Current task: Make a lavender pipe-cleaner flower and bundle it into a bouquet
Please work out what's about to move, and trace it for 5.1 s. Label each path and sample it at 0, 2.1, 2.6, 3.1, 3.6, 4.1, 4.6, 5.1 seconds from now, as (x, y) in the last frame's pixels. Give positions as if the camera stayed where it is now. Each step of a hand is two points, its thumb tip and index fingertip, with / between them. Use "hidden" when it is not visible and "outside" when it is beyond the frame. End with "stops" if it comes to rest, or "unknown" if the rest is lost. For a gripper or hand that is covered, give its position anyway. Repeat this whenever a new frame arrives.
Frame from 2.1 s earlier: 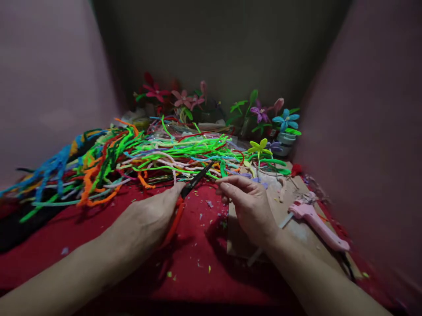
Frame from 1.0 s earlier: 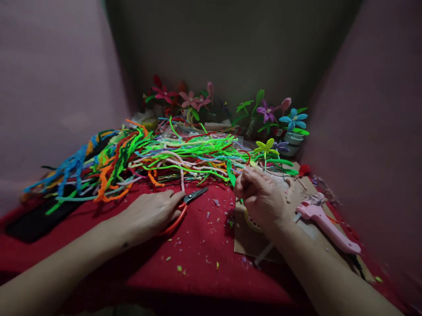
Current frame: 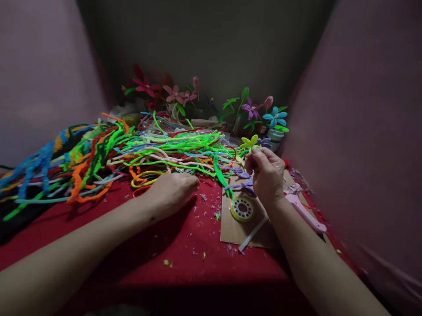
lavender pipe-cleaner petal: hidden hidden (221, 155) (228, 166) (227, 177) (223, 179) stops
lavender pipe-cleaner petal: hidden hidden (233, 168) (242, 171) (238, 173) (234, 174) (233, 178) (233, 178)
left hand: (195, 187)/(195, 190) (235, 172)/(231, 174) (210, 163)/(208, 175) (216, 174)/(214, 184) (221, 177)/(217, 178) (227, 183)/(222, 189) stops
right hand: (254, 149)/(251, 160) (230, 175)/(228, 176) (239, 168)/(239, 170) (236, 170)/(236, 168) (236, 173)/(234, 177) (230, 179)/(232, 176) (232, 182)/(235, 185) (231, 182)/(231, 185)

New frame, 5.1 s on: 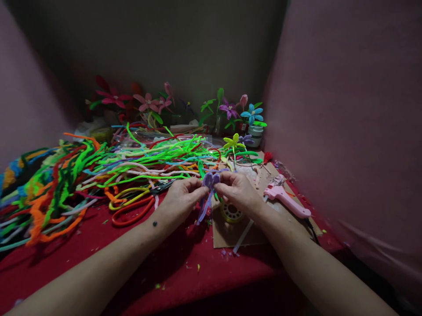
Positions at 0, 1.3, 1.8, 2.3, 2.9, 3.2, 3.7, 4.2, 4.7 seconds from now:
lavender pipe-cleaner petal: (208, 183) (207, 183) (210, 180) (211, 181) (207, 177) (205, 178) (202, 175) (166, 164) (171, 167)
lavender pipe-cleaner petal: (215, 183) (213, 183) (256, 158) (250, 162) (231, 180) (226, 185) (226, 185) (226, 185) hidden
pink hot glue gun: (282, 195) (282, 195) (282, 195) (282, 195) (282, 195) (279, 190) (287, 187) (221, 149) (219, 168)
left hand: (213, 189)/(210, 194) (211, 188)/(210, 191) (215, 185)/(210, 191) (216, 187)/(212, 193) (208, 184)/(207, 185) (207, 187)/(204, 188) (206, 185)/(204, 184) (172, 168)/(172, 168) (176, 171)/(172, 177)
right hand: (215, 186)/(216, 189) (211, 192)/(209, 192) (254, 164)/(251, 159) (247, 170)/(244, 163) (236, 177)/(234, 167) (280, 192)/(281, 182) (284, 198)/(287, 184) (220, 156)/(211, 162) (210, 175)/(209, 186)

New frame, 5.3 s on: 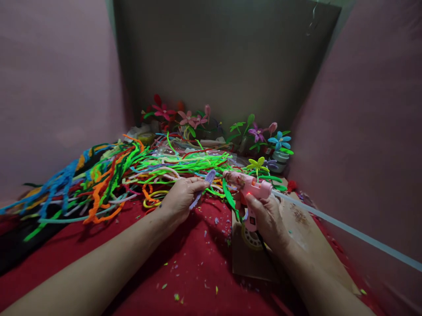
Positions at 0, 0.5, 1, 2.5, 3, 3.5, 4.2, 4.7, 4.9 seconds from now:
right hand: (245, 195)/(239, 205) (243, 195)/(239, 210) (243, 195)/(240, 209) (241, 198)/(240, 210) (242, 197)/(238, 205) (240, 199)/(241, 214) (240, 200)/(235, 207) (239, 201)/(241, 214) (237, 203)/(242, 218)

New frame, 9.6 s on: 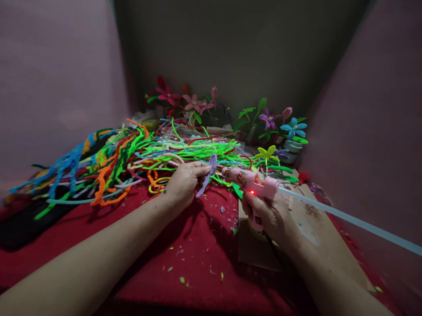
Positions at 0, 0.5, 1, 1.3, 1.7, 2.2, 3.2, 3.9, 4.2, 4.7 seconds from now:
lavender pipe-cleaner petal: (212, 165) (212, 165) (216, 168) (218, 171) (219, 171) (220, 172) (226, 173) (233, 183) stops
lavender pipe-cleaner petal: hidden hidden hidden hidden (260, 193) (260, 193) (255, 179) (242, 183) stops
pink hot glue gun: (257, 185) (259, 185) (262, 181) (265, 180) (288, 177) (314, 218) (326, 230) stops
left hand: (215, 169)/(212, 174) (215, 170)/(212, 174) (218, 173)/(216, 177) (221, 175)/(216, 181) (221, 175)/(215, 181) (225, 175)/(216, 183) (230, 176)/(218, 189) (239, 188)/(229, 199) stops
right hand: (246, 193)/(250, 209) (246, 193)/(251, 208) (250, 189)/(251, 201) (253, 188)/(254, 203) (275, 181)/(264, 173) (318, 230)/(317, 219) (256, 174)/(258, 176) (244, 180)/(241, 189) (244, 182)/(238, 191) (243, 183)/(235, 189)

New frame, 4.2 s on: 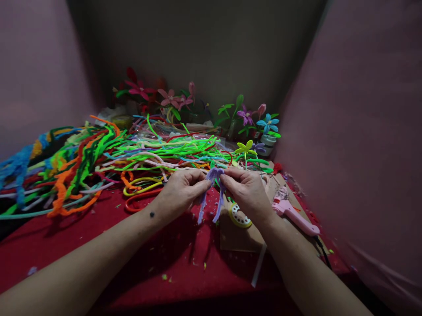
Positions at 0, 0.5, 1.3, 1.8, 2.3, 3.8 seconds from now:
left hand: (216, 182)/(206, 193) (214, 181)/(207, 193) (215, 182)/(208, 193) (214, 182)/(208, 192) (210, 177)/(208, 187) (206, 173)/(208, 168)
right hand: (221, 176)/(216, 185) (221, 177)/(214, 183) (219, 176)/(212, 181) (218, 176)/(209, 176) (213, 181)/(214, 184) (215, 189)/(209, 198)

